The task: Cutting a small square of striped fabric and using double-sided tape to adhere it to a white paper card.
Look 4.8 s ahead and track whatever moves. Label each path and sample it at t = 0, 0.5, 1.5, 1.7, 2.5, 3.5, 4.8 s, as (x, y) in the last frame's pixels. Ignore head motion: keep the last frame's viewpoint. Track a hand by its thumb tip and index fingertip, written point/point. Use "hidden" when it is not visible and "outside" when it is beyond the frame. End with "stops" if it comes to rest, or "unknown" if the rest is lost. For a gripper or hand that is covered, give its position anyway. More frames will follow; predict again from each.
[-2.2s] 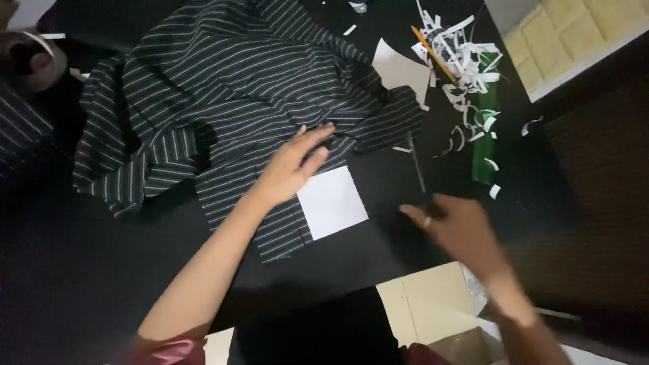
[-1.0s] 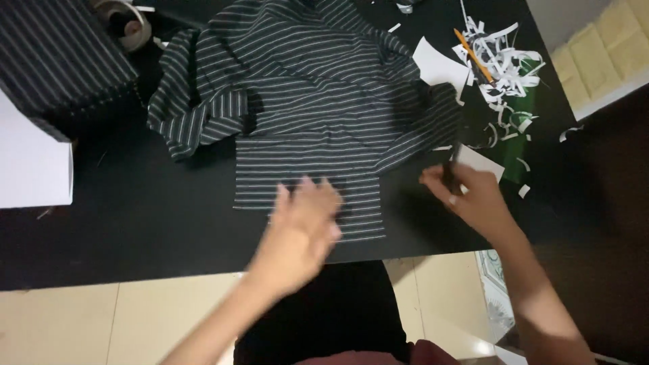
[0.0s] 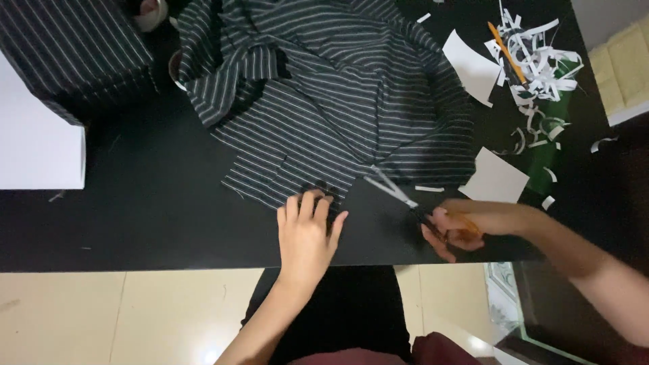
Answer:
orange and black scissors: (418, 209) (403, 190) (393, 187) (394, 186) (391, 187) (382, 186) (363, 181)
left hand: (343, 215)/(330, 203) (333, 208)/(330, 211) (337, 206)/(328, 208) (355, 199)/(343, 196) (349, 192)/(344, 199) (347, 192)/(343, 198) (348, 195)/(342, 203)
right hand: (424, 209)/(439, 249) (405, 200)/(439, 217) (396, 205)/(430, 210) (399, 203)/(427, 210) (394, 206)/(427, 212) (380, 203)/(415, 213) (361, 196)/(399, 210)

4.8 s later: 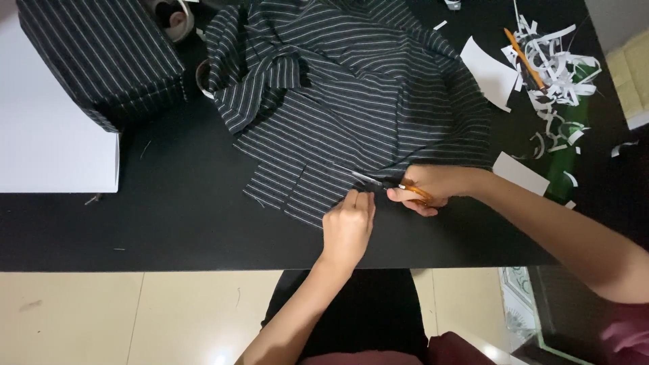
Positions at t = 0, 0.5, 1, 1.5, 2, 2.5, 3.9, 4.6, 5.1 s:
large black striped fabric: (350, 93) (350, 94) (350, 92) (349, 92) (348, 93) (349, 93) (349, 82) (347, 80) (358, 80)
small striped fabric square: hidden hidden hidden hidden hidden hidden (325, 194) (325, 196) (396, 189)
orange and black scissors: (385, 185) (384, 183) (373, 180) (372, 178) (365, 177) (362, 172) (358, 173) (405, 179) (463, 117)
left hand: (370, 198)/(364, 206) (370, 197)/(364, 206) (371, 199)/(363, 205) (371, 202)/(364, 206) (369, 200)/(364, 205) (369, 202)/(364, 202) (374, 203)/(369, 209) (376, 201)/(371, 210) (370, 121)/(360, 44)
right hand: (383, 199)/(421, 213) (387, 204)/(420, 212) (372, 192)/(406, 204) (372, 196)/(405, 204) (360, 183)/(396, 200) (357, 192)/(394, 199) (353, 190)/(391, 196) (409, 203)/(446, 207) (452, 112)/(448, 124)

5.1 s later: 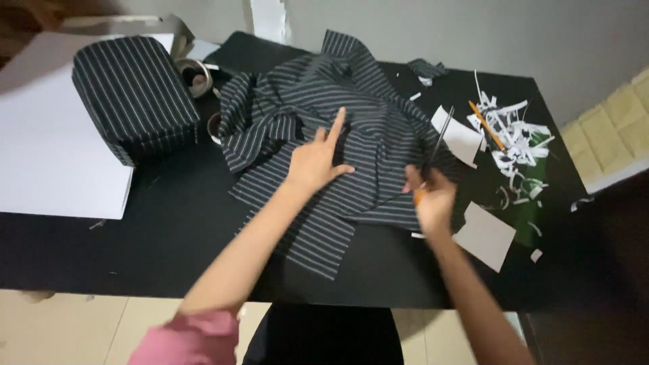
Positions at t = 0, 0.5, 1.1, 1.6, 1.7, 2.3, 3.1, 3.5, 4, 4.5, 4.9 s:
large black striped fabric: (340, 137) (363, 53) (389, 82) stops
small striped fabric square: (320, 243) (320, 243) (320, 243) (370, 217) (361, 206) (314, 134) stops
orange and black scissors: (427, 170) (433, 187) (442, 173) (421, 171) (415, 170) (399, 171) (411, 163) (411, 163) (411, 163) (411, 163) (404, 167)
thin white double-sided tape roll: (218, 127) (218, 127) (218, 127) (218, 127) (218, 127) (260, 130) (322, 155) (327, 152) (321, 153) (300, 150) (286, 134)
white tape strip: hidden hidden hidden hidden hidden hidden hidden hidden (339, 144) (323, 135) (299, 117)
left hand: (350, 170)/(341, 110) outside (376, 127)/(362, 123) (374, 202)/(373, 174) (361, 191)/(363, 169) (276, 151)/(264, 131) (320, 155)/(320, 156) (332, 162)/(334, 161) (330, 153)/(327, 146) (307, 143)/(310, 139) (283, 135)/(292, 127)
right hand: (420, 167)/(417, 177) (407, 186)/(418, 181) (419, 175)/(427, 187) (416, 187)/(426, 180) (411, 186)/(422, 179) (400, 181)/(405, 167) (342, 148)/(337, 145) (355, 141)/(351, 133) (348, 143)/(347, 140) (400, 130)/(398, 140) (411, 181)/(417, 175)

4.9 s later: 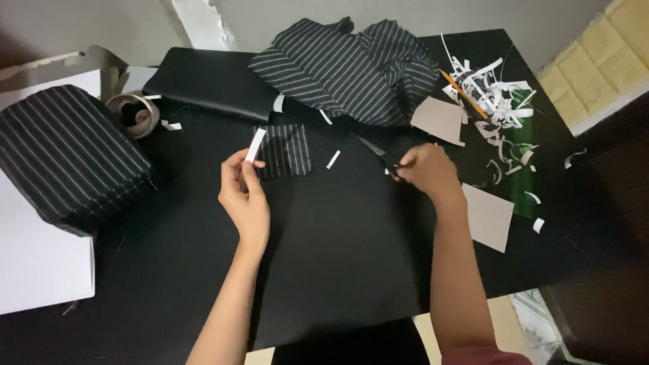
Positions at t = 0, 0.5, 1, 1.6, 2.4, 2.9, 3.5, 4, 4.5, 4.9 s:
orange and black scissors: (387, 159) (326, 174) (323, 180) (311, 185) (312, 186) (311, 186) (312, 189) (310, 188) (325, 170) (312, 189)
thin white double-sided tape roll: (251, 155) (248, 156) (250, 160) (269, 172) (268, 171) (266, 172) (265, 172) (262, 170) (219, 173) (214, 176)
white tape strip: (258, 140) (253, 142) (259, 143) (289, 152) (287, 150) (282, 149) (287, 148) (275, 148) (290, 129) (263, 166)
left hand: (244, 164)/(252, 154) (237, 166)/(245, 155) (244, 167)/(251, 155) (271, 172)/(278, 164) (269, 171)/(275, 165) (269, 171)/(270, 161) (270, 171)/(255, 149) (266, 171)/(254, 149) (240, 174)/(239, 170) (255, 164)/(261, 167)
right hand: (397, 173)/(402, 164) (331, 194)/(329, 183) (313, 199)/(327, 194) (305, 213)/(327, 202) (308, 212)/(327, 204) (307, 212)/(329, 206) (306, 212)/(328, 211) (304, 213)/(329, 211) (330, 188)/(347, 186) (313, 210)/(335, 194)

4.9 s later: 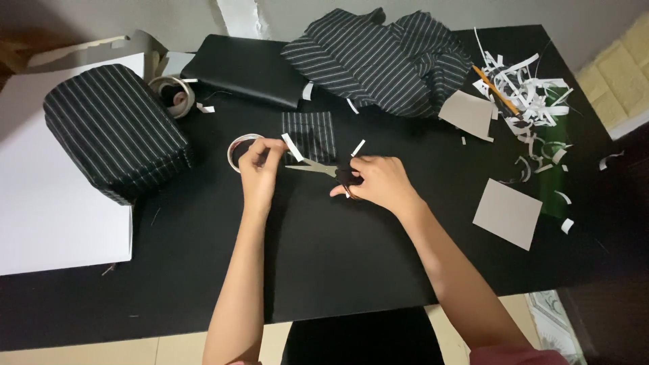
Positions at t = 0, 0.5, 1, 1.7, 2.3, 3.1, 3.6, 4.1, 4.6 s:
orange and black scissors: (338, 172) (340, 173) (335, 177) (331, 179) (331, 179) (331, 178) (332, 178) (332, 176) (328, 184)
white tape strip: (292, 147) (266, 134) (289, 136) (298, 137) (296, 137) (296, 137) (295, 137) (294, 140) (288, 146)
left hand: (284, 143)/(290, 147) (259, 135)/(263, 137) (290, 143)/(282, 133) (298, 146)/(272, 127) (296, 145)/(272, 130) (297, 145)/(273, 132) (296, 144)/(286, 135) (282, 141)/(283, 136) (275, 139)/(279, 143)
right hand: (337, 193)/(359, 179) (335, 193)/(361, 187) (322, 193)/(336, 197) (320, 198)/(335, 199) (321, 197)/(339, 201) (321, 196)/(336, 203) (324, 198)/(340, 207) (323, 201)/(346, 196) (317, 205)/(340, 206)

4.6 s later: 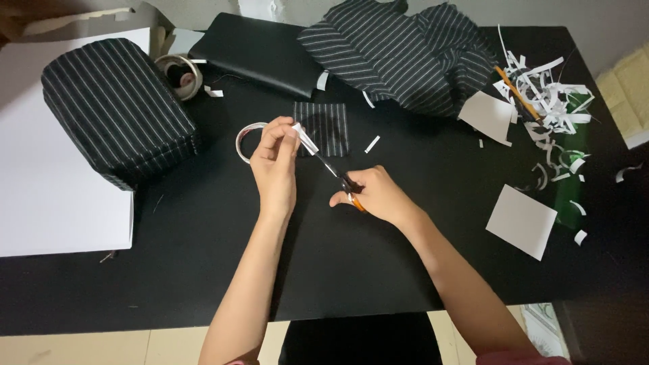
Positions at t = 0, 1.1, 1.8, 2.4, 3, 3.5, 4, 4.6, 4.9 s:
orange and black scissors: (342, 180) (389, 145) (384, 144) (360, 179) (360, 180) (359, 180) (359, 184) (380, 142) (380, 140)
white tape strip: (305, 139) (344, 149) (329, 141) (305, 129) (304, 130) (304, 131) (302, 129) (304, 126) (328, 137)
left hand: (293, 131)/(296, 136) (313, 138)/(317, 129) (337, 152)/(337, 151) (310, 139)/(312, 142) (310, 141)/(312, 143) (311, 141)/(313, 142) (309, 140)/(312, 141) (309, 137)/(313, 133) (330, 150)/(335, 145)
right hand: (330, 202)/(353, 204) (359, 154)/(362, 154) (352, 154)/(349, 155) (353, 197)/(361, 202) (354, 198)/(367, 203) (355, 200)/(366, 206) (351, 206)/(367, 210) (380, 164)/(396, 162) (384, 160)/(400, 144)

